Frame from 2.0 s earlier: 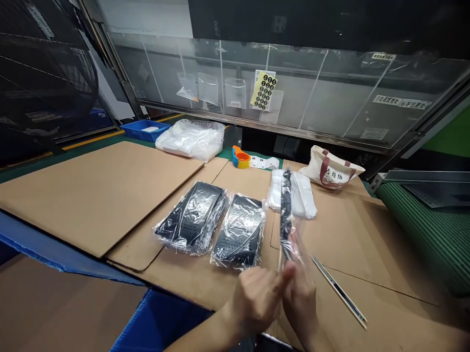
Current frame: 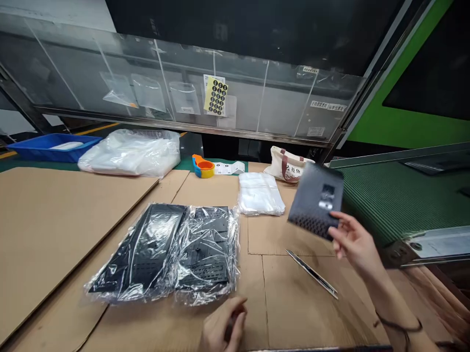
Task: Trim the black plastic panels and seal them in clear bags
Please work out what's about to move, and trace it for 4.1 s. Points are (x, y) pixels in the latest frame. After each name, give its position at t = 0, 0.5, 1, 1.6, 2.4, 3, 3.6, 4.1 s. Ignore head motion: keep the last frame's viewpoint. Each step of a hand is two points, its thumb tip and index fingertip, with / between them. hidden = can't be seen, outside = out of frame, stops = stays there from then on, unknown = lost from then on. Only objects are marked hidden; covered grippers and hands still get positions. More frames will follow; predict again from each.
black vented plastic panel: (316, 200) (275, 308) (262, 304) (260, 302) (260, 303) (261, 302) (261, 304) (261, 307)
metal utility knife: (313, 274) (309, 268) (315, 261) (291, 247) (288, 249) (290, 250) (292, 252) (294, 251)
right hand: (329, 228)/(330, 215) (314, 277)/(309, 265) (315, 265)/(302, 255) (298, 253)/(283, 241) (297, 255)/(282, 243) (299, 257)/(284, 246) (304, 260)/(287, 249) (305, 261)/(288, 249)

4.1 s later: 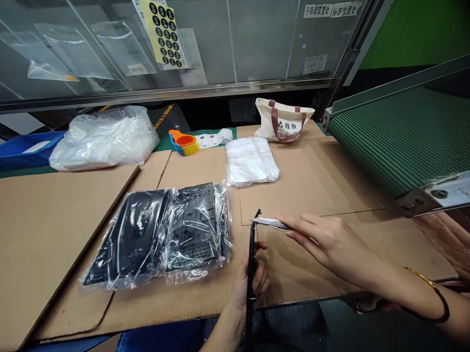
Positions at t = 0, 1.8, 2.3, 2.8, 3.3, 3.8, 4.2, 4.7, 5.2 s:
black vented plastic panel: (252, 276) (289, 204) (290, 205) (289, 204) (289, 203) (287, 203) (284, 203) (283, 202) (277, 211)
left hand: (249, 249)/(265, 248) (264, 230)/(245, 208) unknown
right hand: (291, 234)/(274, 221) (328, 191)/(312, 193) (330, 191)/(315, 191) (335, 191)/(315, 189) (334, 193)/(313, 192) (341, 196)/(309, 194) (337, 195)/(304, 194) (328, 190)/(307, 190) (306, 213)/(304, 209)

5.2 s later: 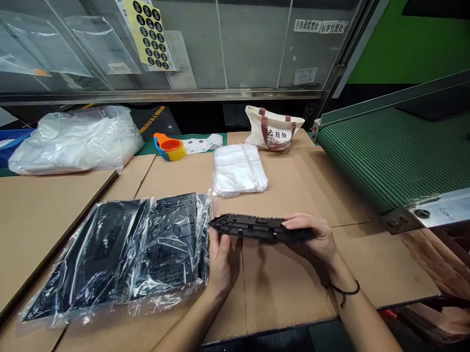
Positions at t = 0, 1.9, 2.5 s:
right hand: (292, 231)/(290, 226) (307, 222)/(301, 212) (302, 222)/(294, 213)

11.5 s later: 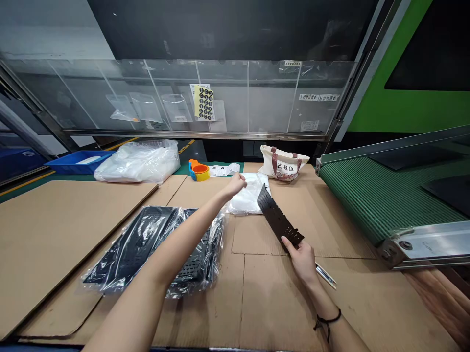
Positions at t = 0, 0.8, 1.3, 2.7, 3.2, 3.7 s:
black vented plastic panel: (279, 219) (261, 266) (287, 253) (286, 240) (262, 243) (150, 222)
clear plastic bag: (246, 192) (245, 206) (268, 201) (282, 240) (264, 245) (151, 222)
left hand: (249, 183)/(245, 180) (253, 213)/(248, 216) (252, 216)/(259, 204) (262, 288)/(279, 260) (240, 290)/(254, 262) (145, 261)/(148, 235)
right hand: (282, 237)/(282, 238) (280, 280)/(278, 273) (286, 285)/(290, 271) (268, 272)/(262, 268) (263, 282)/(261, 262) (210, 340)/(199, 337)

